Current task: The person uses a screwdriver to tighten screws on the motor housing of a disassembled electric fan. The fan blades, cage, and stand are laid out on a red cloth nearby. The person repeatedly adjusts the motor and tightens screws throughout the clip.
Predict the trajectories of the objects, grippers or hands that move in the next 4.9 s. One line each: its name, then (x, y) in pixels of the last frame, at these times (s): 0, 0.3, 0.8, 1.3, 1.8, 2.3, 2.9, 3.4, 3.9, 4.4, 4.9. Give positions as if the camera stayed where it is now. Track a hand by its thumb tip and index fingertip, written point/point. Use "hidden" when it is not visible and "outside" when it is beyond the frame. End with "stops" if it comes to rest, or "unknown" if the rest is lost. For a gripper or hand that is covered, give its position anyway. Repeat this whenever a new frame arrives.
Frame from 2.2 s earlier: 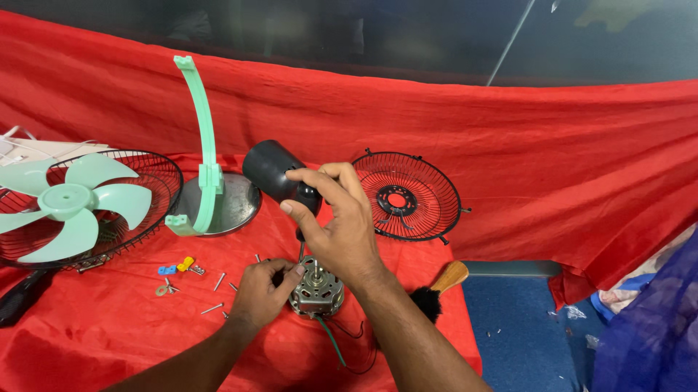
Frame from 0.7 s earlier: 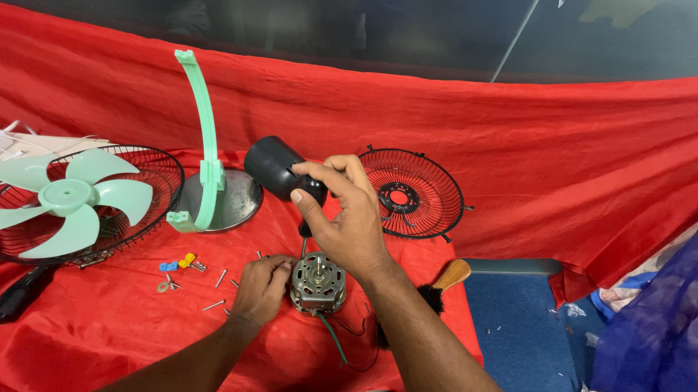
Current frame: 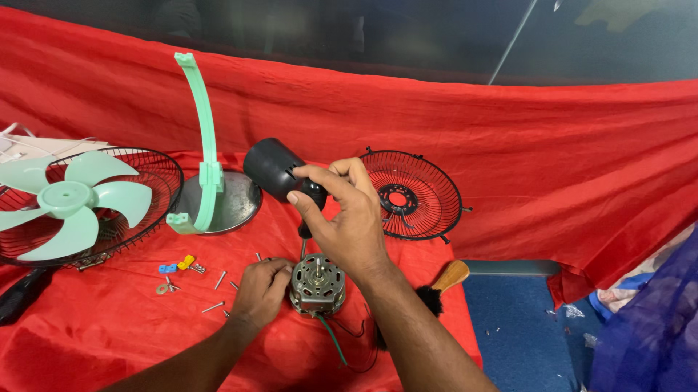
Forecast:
left hand: (285, 269)/(294, 271) (286, 268)/(294, 272) (286, 269)/(293, 274) (286, 269)/(291, 275) (290, 267)/(291, 276) (304, 278)/(291, 285) (305, 267)/(294, 284) (308, 266)/(293, 284) (304, 266)/(298, 263) (336, 313)/(305, 235) (337, 306)/(317, 257)
right hand: (294, 198)/(299, 172) (306, 197)/(302, 159) (294, 194)/(300, 167) (296, 194)/(299, 162) (307, 190)/(300, 158) (297, 189)/(297, 164) (312, 190)/(304, 153) (296, 195)/(302, 166) (305, 197)/(297, 159) (293, 201)/(279, 169) (281, 202)/(282, 170)

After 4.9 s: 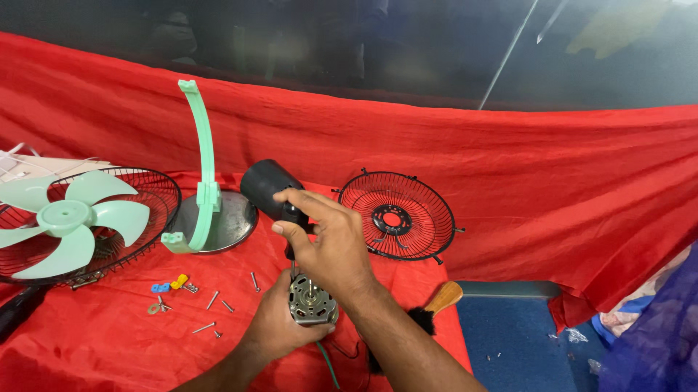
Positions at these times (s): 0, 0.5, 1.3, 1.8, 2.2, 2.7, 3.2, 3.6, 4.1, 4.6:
left hand: (332, 327)/(313, 277) (334, 332)/(307, 262) (337, 320)/(313, 281) (334, 319)/(308, 278) (333, 319)/(307, 280) (334, 321)/(321, 264) (335, 322)/(310, 281) (334, 321)/(309, 283) (335, 316)/(325, 268) (331, 326)/(308, 282)
right hand: (276, 224)/(278, 192) (290, 241)/(269, 210) (285, 232)/(286, 204) (284, 232)/(270, 208) (281, 234)/(273, 210) (279, 228)/(281, 204) (292, 229)/(276, 198) (282, 225)/(278, 199) (284, 222)/(288, 196) (291, 236)/(271, 202)

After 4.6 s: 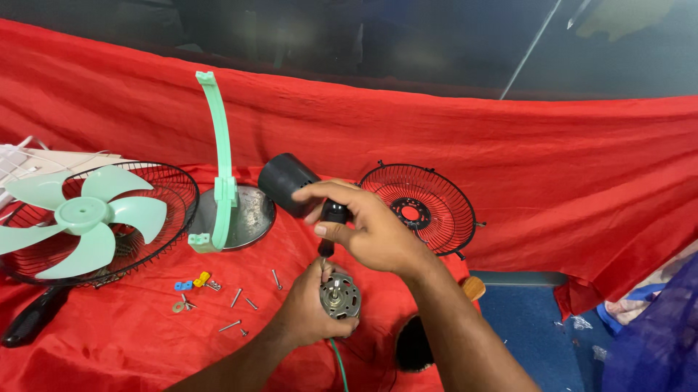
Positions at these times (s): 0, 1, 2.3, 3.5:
black-handled screwdriver: (329, 237) (321, 227) (353, 227) (355, 229)
left hand: (355, 320)/(330, 277) (357, 320)/(341, 268) (344, 316)/(324, 239) (330, 320)/(304, 272)
right hand: (320, 233)/(300, 199) (312, 226)/(312, 199) (340, 209)/(354, 176) (340, 216)/(354, 182)

